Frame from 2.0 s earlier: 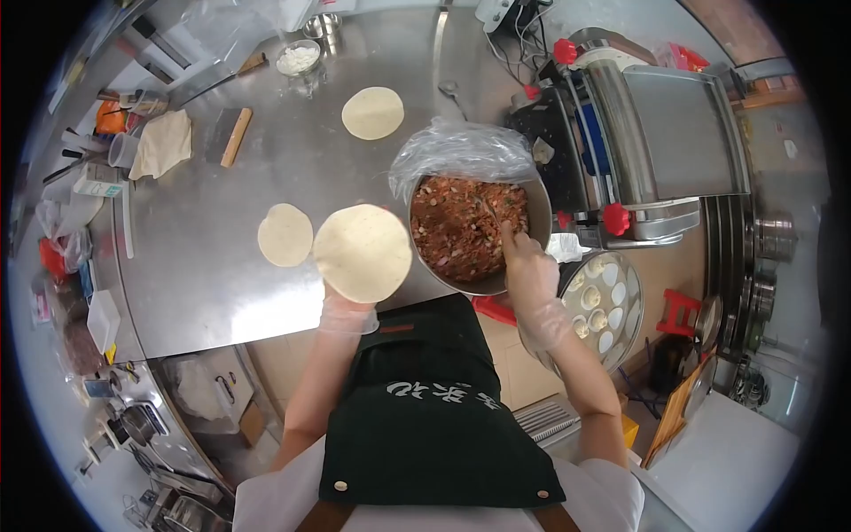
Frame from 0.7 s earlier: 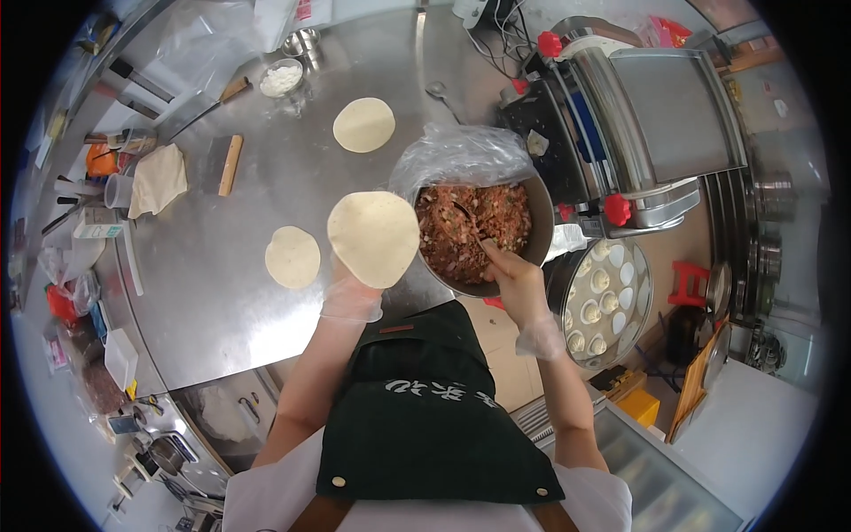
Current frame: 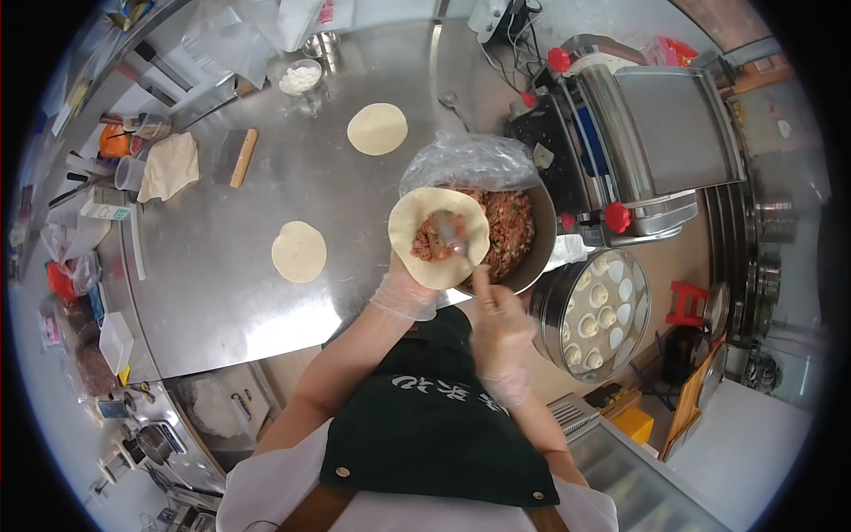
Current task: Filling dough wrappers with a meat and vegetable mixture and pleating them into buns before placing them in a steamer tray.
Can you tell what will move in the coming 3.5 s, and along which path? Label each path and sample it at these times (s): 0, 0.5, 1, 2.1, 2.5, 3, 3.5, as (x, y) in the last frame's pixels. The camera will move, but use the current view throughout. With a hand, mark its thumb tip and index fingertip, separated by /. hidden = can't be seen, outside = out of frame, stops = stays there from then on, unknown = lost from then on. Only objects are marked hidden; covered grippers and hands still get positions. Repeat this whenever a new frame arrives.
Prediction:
round dough wrapper / bun: (437, 237) (436, 238) (407, 228) (413, 226) (425, 231) (416, 229) (410, 229)
metal spoon: (464, 253) (471, 251) (492, 235) (469, 238) (454, 243) (444, 250) (442, 256)
left hand: (416, 210)/(449, 204) (415, 203)/(440, 204) (404, 206)/(427, 210) (445, 217)/(454, 205) (405, 196)/(432, 192) (433, 217)/(443, 202) (409, 201)/(431, 194)
right hand: (489, 307)/(481, 269) (492, 306)/(484, 267) (517, 290)/(506, 253) (496, 289)/(486, 252) (469, 300)/(470, 261) (473, 306)/(464, 266) (480, 310)/(467, 270)

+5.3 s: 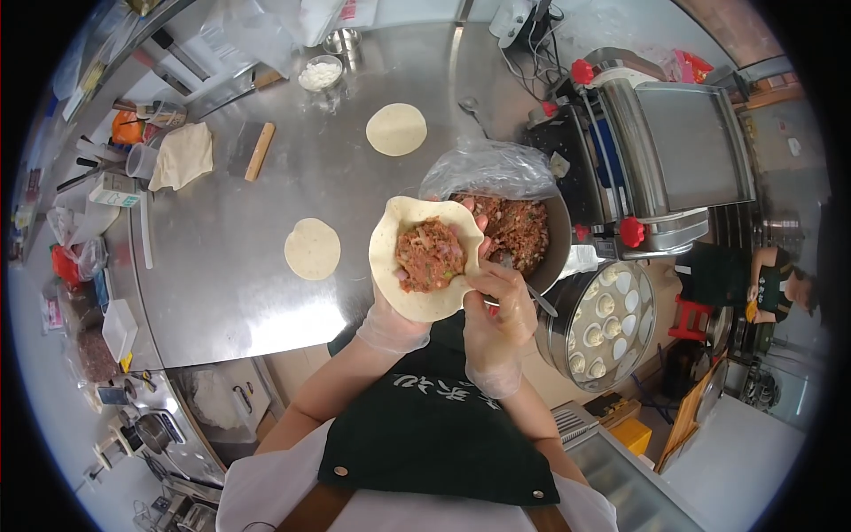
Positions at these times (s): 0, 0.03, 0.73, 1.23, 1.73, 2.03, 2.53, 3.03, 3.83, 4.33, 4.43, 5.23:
round dough wrapper / bun: (425, 258) (426, 259) (425, 261) (428, 265) (438, 263) (429, 265) (433, 265) (436, 267) (445, 272) (447, 277) (448, 281) (430, 266)
right hand: (472, 286)/(479, 275) (469, 288)/(479, 276) (470, 293)/(474, 277) (474, 295)/(477, 276) (484, 287)/(486, 264) (471, 288)/(481, 267) (472, 289)/(478, 251) (476, 293)/(477, 269) (467, 292)/(473, 271) (466, 297)/(472, 279) (465, 298)/(470, 279) (455, 296)/(466, 276)

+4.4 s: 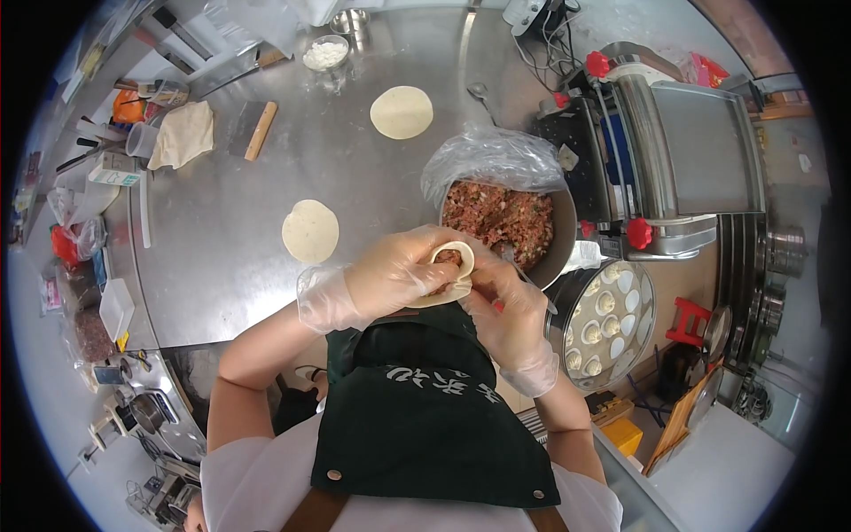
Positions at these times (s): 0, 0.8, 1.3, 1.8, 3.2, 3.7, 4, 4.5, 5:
round dough wrapper / bun: (447, 271) (428, 255) (436, 260) (445, 264) (436, 257) (445, 260) (446, 254) (456, 252) (460, 245)
left hand: (450, 274)/(471, 246) (444, 272)/(444, 221) (447, 275)/(461, 229) (449, 268)/(469, 234) (441, 262)/(451, 225) (444, 263)/(465, 220) (444, 263)/(453, 213) (454, 262)/(477, 214) (457, 265)/(473, 217)
right hand: (463, 290)/(470, 271) (453, 287)/(465, 268) (459, 296)/(467, 280) (458, 288)/(467, 266) (447, 281)/(463, 268) (452, 282)/(465, 261) (451, 278)/(465, 259) (458, 274)/(467, 256) (456, 273)/(470, 257)

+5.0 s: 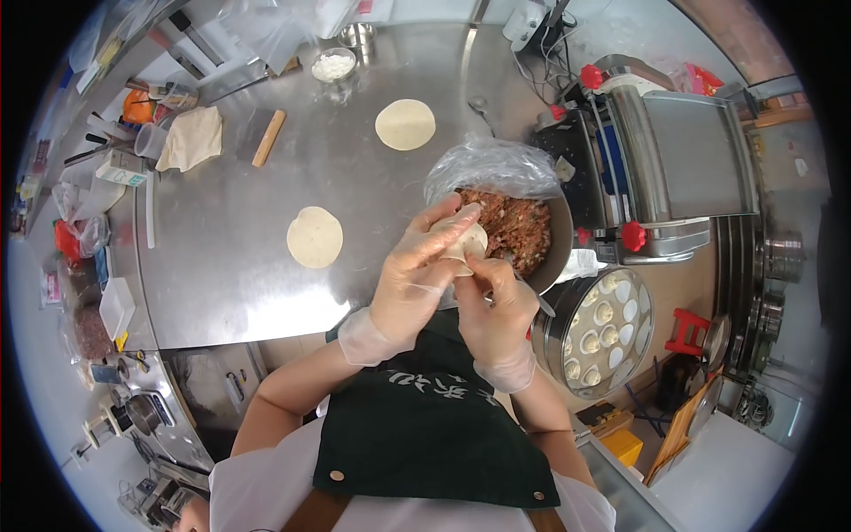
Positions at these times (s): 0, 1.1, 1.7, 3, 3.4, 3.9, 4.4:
round dough wrapper / bun: (461, 246) (478, 291) (521, 308) (393, 373) (389, 282) (388, 277) (388, 274)
left hand: (458, 265)/(473, 219) (501, 225)/(513, 288) (493, 240)/(552, 266) (385, 326)/(422, 356) (354, 287)/(364, 253) (369, 297)/(373, 259) (362, 291)/(371, 255)
right hand: (457, 273)/(470, 257) (502, 319)/(499, 309) (535, 326)/(536, 310) (402, 379)/(399, 365) (384, 307)/(406, 259) (411, 298)/(417, 260) (412, 292)/(416, 254)

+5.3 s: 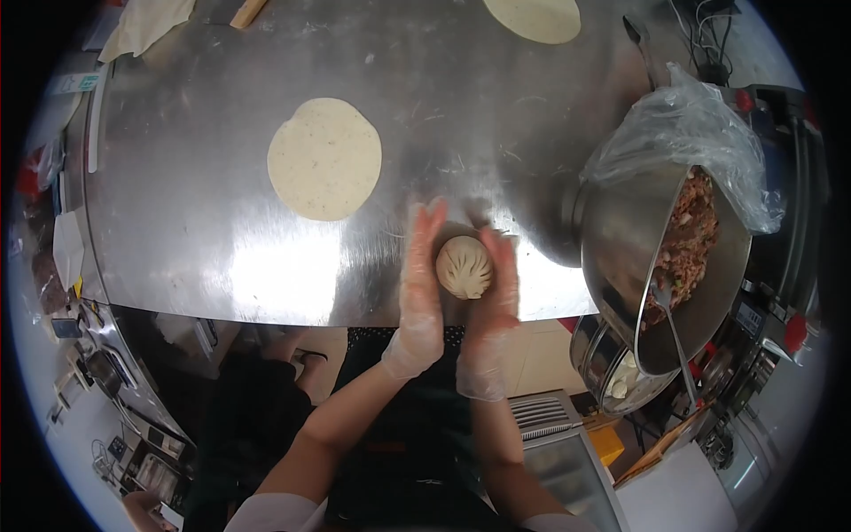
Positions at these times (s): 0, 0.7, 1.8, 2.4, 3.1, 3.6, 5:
round dough wrapper / bun: (464, 266) (466, 274) (472, 262) (575, 388) (635, 368) (630, 377) (630, 377)
left hand: (417, 292)/(430, 216) (423, 315)/(440, 224) (402, 294)/(432, 241) (605, 372)/(586, 372) (618, 363)/(596, 355) (572, 371)/(559, 362) (297, 243)/(299, 229)
right hand: (514, 320)/(499, 234) (518, 327)/(505, 230) (460, 290)/(485, 235) (564, 397)/(592, 379) (631, 368)/(640, 366) (586, 406)/(596, 400) (328, 130)/(327, 116)

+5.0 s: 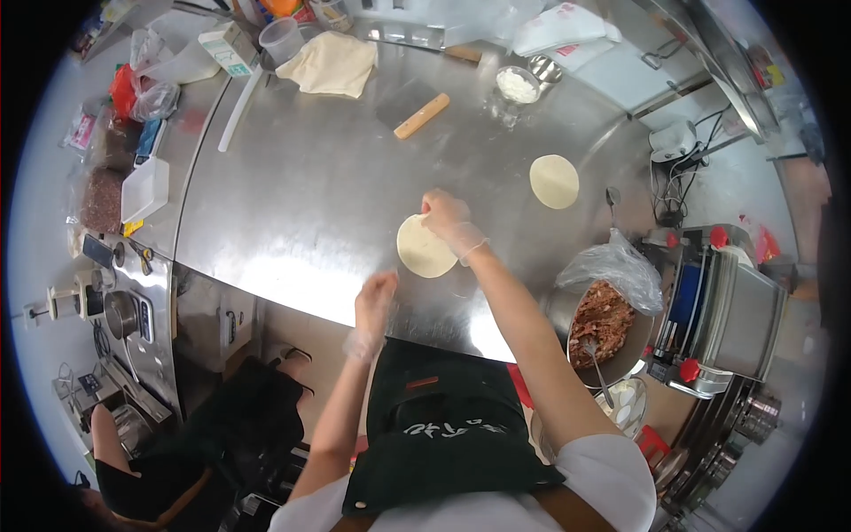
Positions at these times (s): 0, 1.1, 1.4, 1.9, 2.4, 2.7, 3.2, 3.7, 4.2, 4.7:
round dough wrapper: (427, 245) (466, 313) (492, 327) (544, 318) (551, 306) (544, 301) (547, 289) (604, 323) stops
metal spoon: (598, 371) (598, 371) (599, 365) (587, 350) (592, 309) (593, 305) (572, 318) (601, 334) (599, 334) (616, 343)
left hand: (396, 282)/(395, 275) (448, 248)/(494, 265) (483, 298)/(511, 290) (533, 288)/(561, 280) (544, 278)/(566, 271) (537, 272)/(558, 270) (544, 258)/(564, 257) (598, 291)/(614, 295) (592, 299)/(605, 292) (600, 302)/(609, 299)
right hand: (426, 222)/(428, 213) (503, 308)/(500, 298) (599, 378)/(621, 367) (593, 374)/(596, 353) (581, 339)/(596, 316) (578, 336)/(595, 311) (572, 345)/(571, 323) (590, 385)/(612, 356) (584, 388)/(608, 359) (597, 386)/(614, 363)

